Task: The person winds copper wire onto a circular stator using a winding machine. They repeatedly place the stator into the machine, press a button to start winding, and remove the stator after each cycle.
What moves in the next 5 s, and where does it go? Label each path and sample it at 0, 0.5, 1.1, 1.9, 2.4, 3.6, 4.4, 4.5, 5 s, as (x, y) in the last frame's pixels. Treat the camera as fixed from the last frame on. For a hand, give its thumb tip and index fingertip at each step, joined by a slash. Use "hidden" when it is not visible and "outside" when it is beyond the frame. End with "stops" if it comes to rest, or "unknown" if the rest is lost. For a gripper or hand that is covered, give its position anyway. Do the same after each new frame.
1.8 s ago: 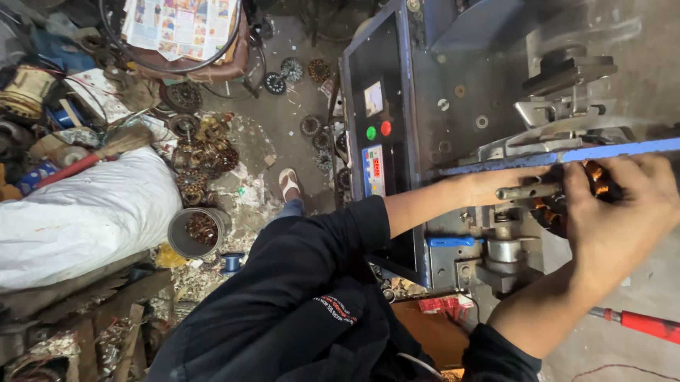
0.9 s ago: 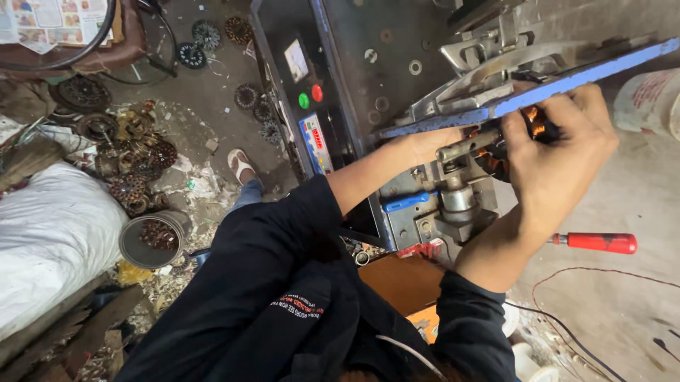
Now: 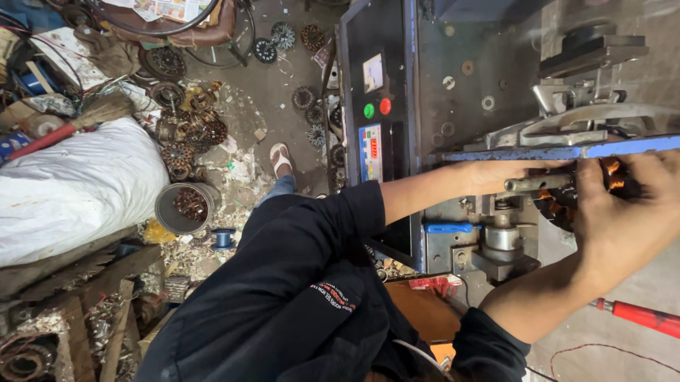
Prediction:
left hand: (541, 178)/(560, 163) (520, 164)/(533, 155) (538, 175)/(560, 165) (541, 175)/(562, 166) (546, 173)/(566, 166) (537, 166)/(553, 154) (553, 165)/(568, 160) stops

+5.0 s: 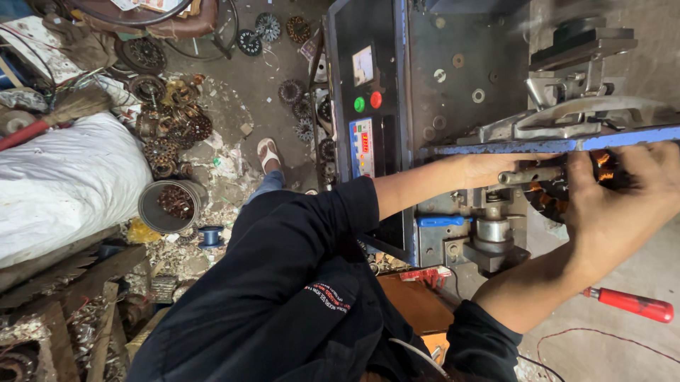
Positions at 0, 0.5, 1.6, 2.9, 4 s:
black circular stator with copper coils and steel shaft: (571, 181) (570, 185) (571, 179) (562, 189) (548, 205)
left hand: (540, 159)/(555, 154) (538, 157)/(555, 151) outside (534, 200)/(537, 146) (512, 221)/(545, 178)
right hand: (578, 171)/(598, 145) (582, 167)/(601, 141) (571, 148)/(598, 134) (562, 166)/(593, 148) (547, 196)/(564, 194)

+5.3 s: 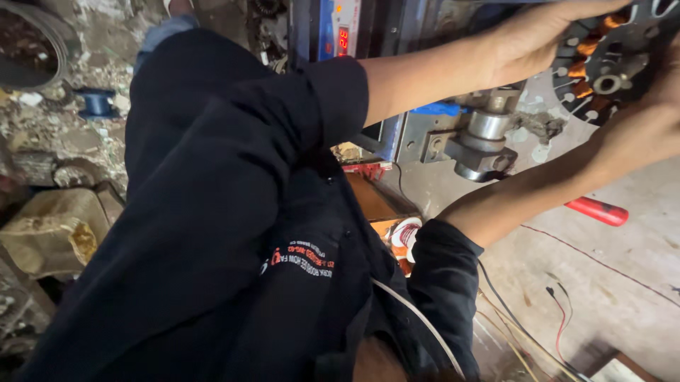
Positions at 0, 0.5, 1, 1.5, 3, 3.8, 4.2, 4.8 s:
black circular stator with copper coils and steel shaft: (618, 62) (640, 57) (624, 63) (589, 80) (615, 67) (611, 65) stops
left hand: (615, 1)/(629, 12) (609, 8)/(630, 24) (407, 21)/(414, 14) (307, 1)/outside (568, 40)/(583, 25) (557, 29)/(573, 25) (552, 32)/(564, 30) (555, 37)/(573, 26)
right hand: outside outside (667, 37)/(664, 49) (624, 58)/(619, 53) outside outside stops

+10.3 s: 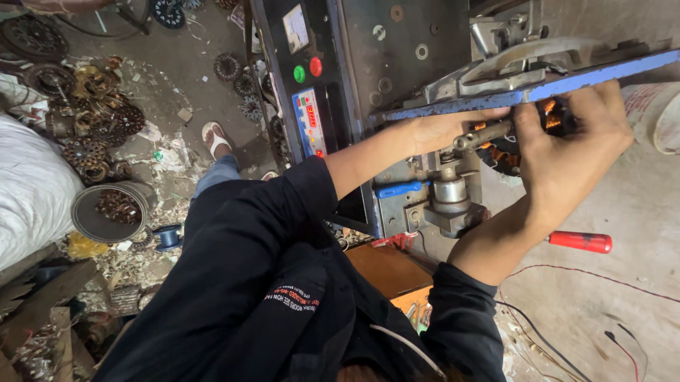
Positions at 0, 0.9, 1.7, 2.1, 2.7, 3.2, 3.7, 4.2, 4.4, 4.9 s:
black circular stator with copper coils and steel shaft: (520, 132) (519, 131) (518, 132) (518, 131) (517, 131) (517, 131) (519, 130) (519, 130) (517, 130) (515, 119)
left hand: (490, 116)/(501, 106) (491, 116)/(500, 98) (483, 100)/(496, 92) (496, 113)/(507, 96) (495, 108)/(506, 91) (492, 102)/(504, 88) (495, 99)/(507, 87) (414, 154)/(434, 154) (382, 106)/(399, 108) outside
right hand: (530, 115)/(546, 90) (529, 113)/(545, 87) (530, 120)/(543, 89) (529, 118)/(545, 89) (528, 113)/(544, 87) (529, 114)/(543, 87) (528, 112)/(544, 85) (520, 102)/(535, 79) (517, 105)/(535, 77) (514, 94)/(537, 74)

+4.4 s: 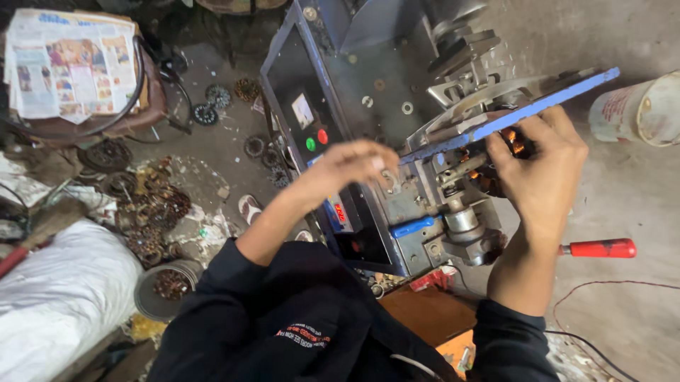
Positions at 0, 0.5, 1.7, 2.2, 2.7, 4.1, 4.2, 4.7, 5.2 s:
black circular stator with copper coils and steel shaft: (501, 159) (496, 150) (500, 151) (500, 154) (485, 174) (518, 158) (519, 158) (530, 148) (532, 146)
left hand: (380, 161)/(396, 159) (402, 44)/(417, 48) (469, 164)/(456, 128) (482, 175)/(465, 137) (474, 196)/(473, 154) (482, 129)/(501, 130) (483, 131)/(497, 127) (494, 122)/(512, 111) (490, 125)/(521, 123)
right hand: (495, 138)/(502, 115) (490, 131)/(503, 112) (492, 130)/(506, 111) (494, 133)/(508, 115) (489, 166)/(515, 160) (507, 151)/(509, 137) (506, 143)/(516, 128) (526, 125)/(534, 114) (532, 123)/(545, 108)

